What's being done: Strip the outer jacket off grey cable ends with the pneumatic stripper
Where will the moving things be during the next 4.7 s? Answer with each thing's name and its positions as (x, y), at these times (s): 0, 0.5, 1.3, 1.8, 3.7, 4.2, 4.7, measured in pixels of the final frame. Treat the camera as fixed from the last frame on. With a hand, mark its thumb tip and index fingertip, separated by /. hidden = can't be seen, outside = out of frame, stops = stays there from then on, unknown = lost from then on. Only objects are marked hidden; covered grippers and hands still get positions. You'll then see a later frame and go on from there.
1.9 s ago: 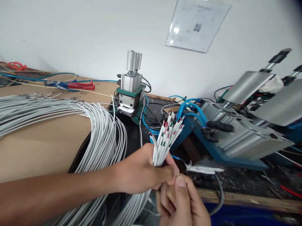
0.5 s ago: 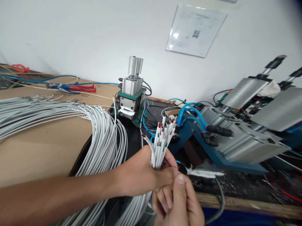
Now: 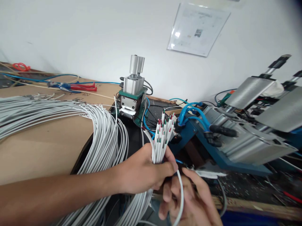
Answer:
bundle of grey cables: (159, 151) (157, 150) (157, 151) (157, 152) (162, 162) (163, 160) (154, 150)
single grey cable: (182, 191) (216, 208) (213, 206) (213, 204) hidden (185, 200) (225, 216)
left hand: (181, 167)/(173, 167) (185, 160)/(172, 169) (185, 162)/(178, 174) (184, 165)/(176, 177) (199, 193)/(184, 187) (185, 199)/(180, 189) (178, 164)/(171, 169)

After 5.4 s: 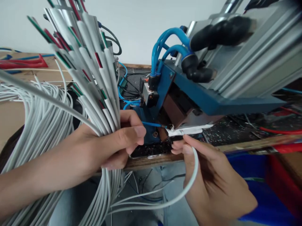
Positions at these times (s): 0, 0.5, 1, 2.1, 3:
right hand: (182, 149)/(189, 134) (182, 148)/(190, 133) (183, 149)/(190, 134) (180, 146)/(191, 134) (182, 150)/(195, 137)

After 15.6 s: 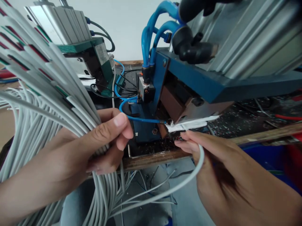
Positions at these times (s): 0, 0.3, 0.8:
left hand: (127, 116)/(127, 142) (128, 116)/(128, 143) (125, 106)/(128, 137)

